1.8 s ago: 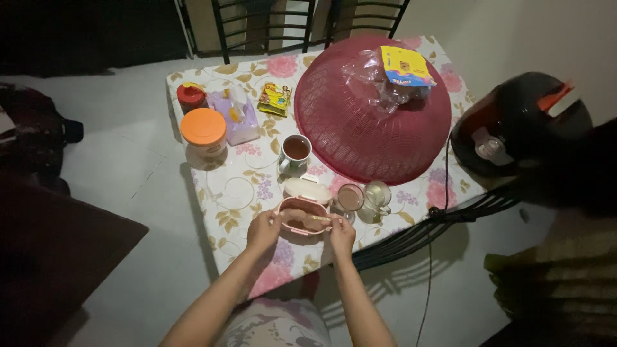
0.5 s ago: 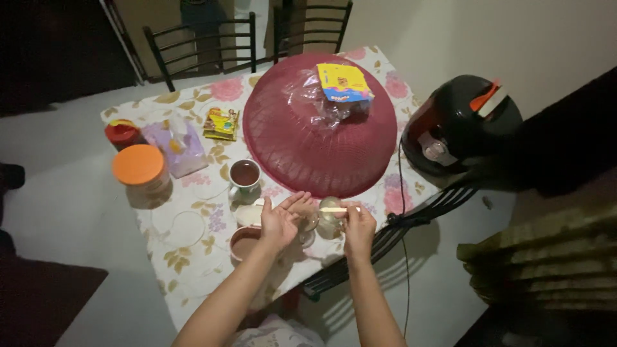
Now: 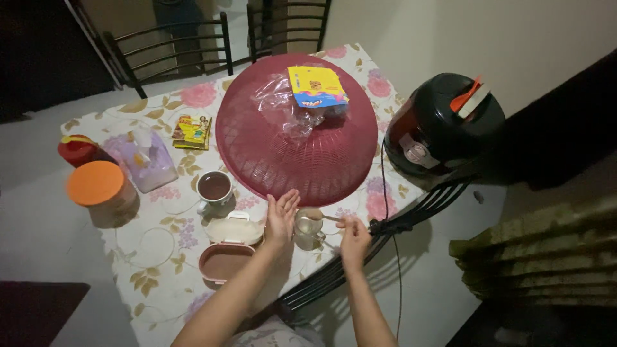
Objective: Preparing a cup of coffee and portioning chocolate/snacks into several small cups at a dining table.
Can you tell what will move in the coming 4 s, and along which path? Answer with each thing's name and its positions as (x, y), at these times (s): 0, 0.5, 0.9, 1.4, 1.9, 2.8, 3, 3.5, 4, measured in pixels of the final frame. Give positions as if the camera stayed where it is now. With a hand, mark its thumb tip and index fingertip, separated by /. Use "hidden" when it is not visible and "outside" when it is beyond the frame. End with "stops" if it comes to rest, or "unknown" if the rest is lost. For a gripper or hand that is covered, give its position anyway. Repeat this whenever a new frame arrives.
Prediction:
pink oval container with white hinged lid: (228, 258) (228, 258) (228, 258) (240, 231) (235, 232) (233, 233) (233, 235) (235, 240) (239, 296)
small spoon: (324, 217) (329, 227) (295, 225) (275, 226) (277, 233) (266, 238) (266, 241) (273, 238) (272, 237)
left hand: (267, 195)/(294, 189) (273, 195)/(295, 188) (237, 196)/(238, 195) (238, 227)/(239, 222) (236, 227)/(236, 219) (237, 231)/(234, 222) (235, 231)/(233, 225) (228, 234)/(226, 228) (207, 221)/(224, 214)
right hand: (349, 218)/(342, 217) (328, 231)/(325, 228) (322, 222)/(314, 224) (275, 220)/(279, 221) (290, 222)/(288, 224) (278, 236)/(271, 241) (280, 238)/(275, 239) (291, 232)/(285, 233) (298, 230)/(291, 232)

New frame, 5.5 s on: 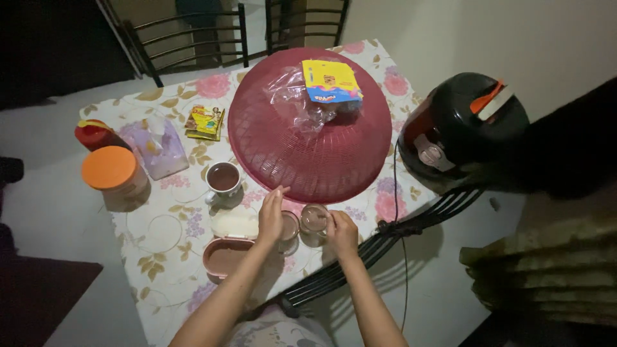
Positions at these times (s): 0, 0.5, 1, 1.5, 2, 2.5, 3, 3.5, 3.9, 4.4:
small spoon: (322, 219) (324, 216) (316, 222) (314, 227) stops
left hand: (276, 192)/(286, 189) (291, 207)/(290, 196) (307, 239)/(299, 206) (306, 244)/(298, 214) (303, 248)/(296, 217) stops
right hand: (328, 214)/(328, 211) (326, 215)/(326, 209) (317, 218)/(318, 215) (315, 224)/(316, 221) stops

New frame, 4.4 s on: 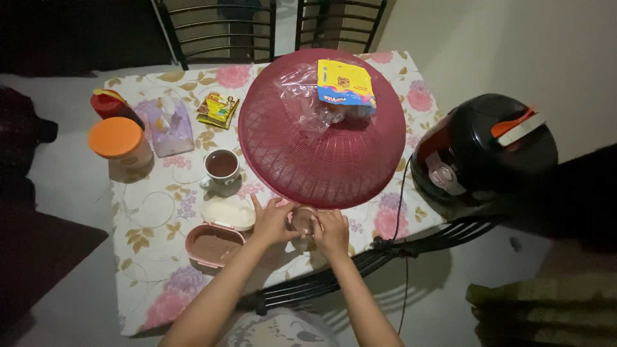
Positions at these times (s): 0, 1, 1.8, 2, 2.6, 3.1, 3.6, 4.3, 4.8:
left hand: (301, 238)/(298, 206) (302, 236)/(299, 204) (275, 239)/(271, 202) (276, 238)/(272, 203) (281, 240)/(269, 201) (289, 242)/(282, 203) (293, 238)/(287, 207) stops
right hand: (312, 218)/(313, 214) (311, 218)/(314, 216) (312, 215)/(314, 212) (313, 215)/(313, 211) (312, 213)/(313, 211) (310, 215)/(310, 214) (308, 217)/(307, 215) (329, 217)/(323, 216) (308, 219)/(307, 213)

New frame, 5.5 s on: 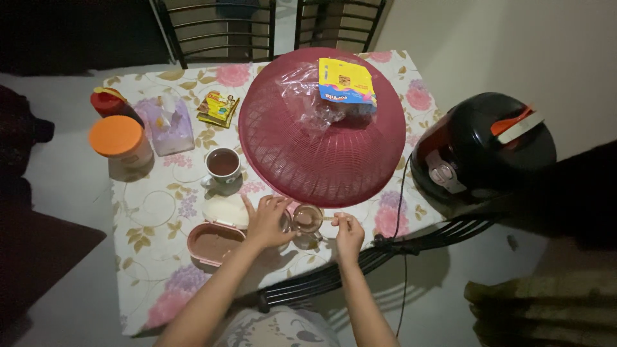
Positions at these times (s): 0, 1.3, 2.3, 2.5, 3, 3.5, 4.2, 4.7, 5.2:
pink oval container with white hinged lid: (217, 241) (217, 241) (273, 227) (280, 218) (275, 213) (268, 222) (254, 209) (244, 219) (248, 212)
small spoon: (318, 219) (284, 224) (330, 210) (335, 193) stops
left hand: (297, 238)/(289, 200) (287, 247)/(277, 208) (264, 216)/(258, 205) (262, 213)/(249, 201) (261, 216)/(251, 209) (253, 218)/(246, 208) (236, 210)/(237, 214) (233, 221)/(239, 222) (238, 219)/(243, 222)
right hand: (343, 214)/(336, 214) (291, 218)/(293, 215) (318, 209)/(327, 202) (300, 220)/(311, 212) (312, 218)/(295, 218) (329, 215)/(322, 211) (240, 232)/(244, 222) (230, 240)/(227, 192) (235, 237)/(235, 191)

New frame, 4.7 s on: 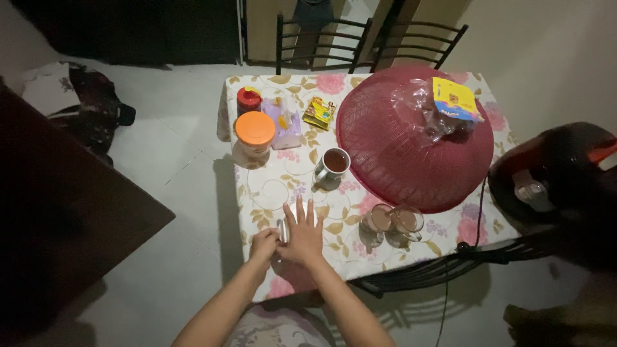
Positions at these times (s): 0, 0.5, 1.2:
pink oval container with white hinged lid: (297, 229) (301, 225) (282, 188)
left hand: (278, 231)/(283, 234) (283, 231)/(286, 235) (267, 203)/(269, 199)
right hand: (278, 247)/(286, 202) (283, 246)/(293, 203) (269, 207)/(287, 173)

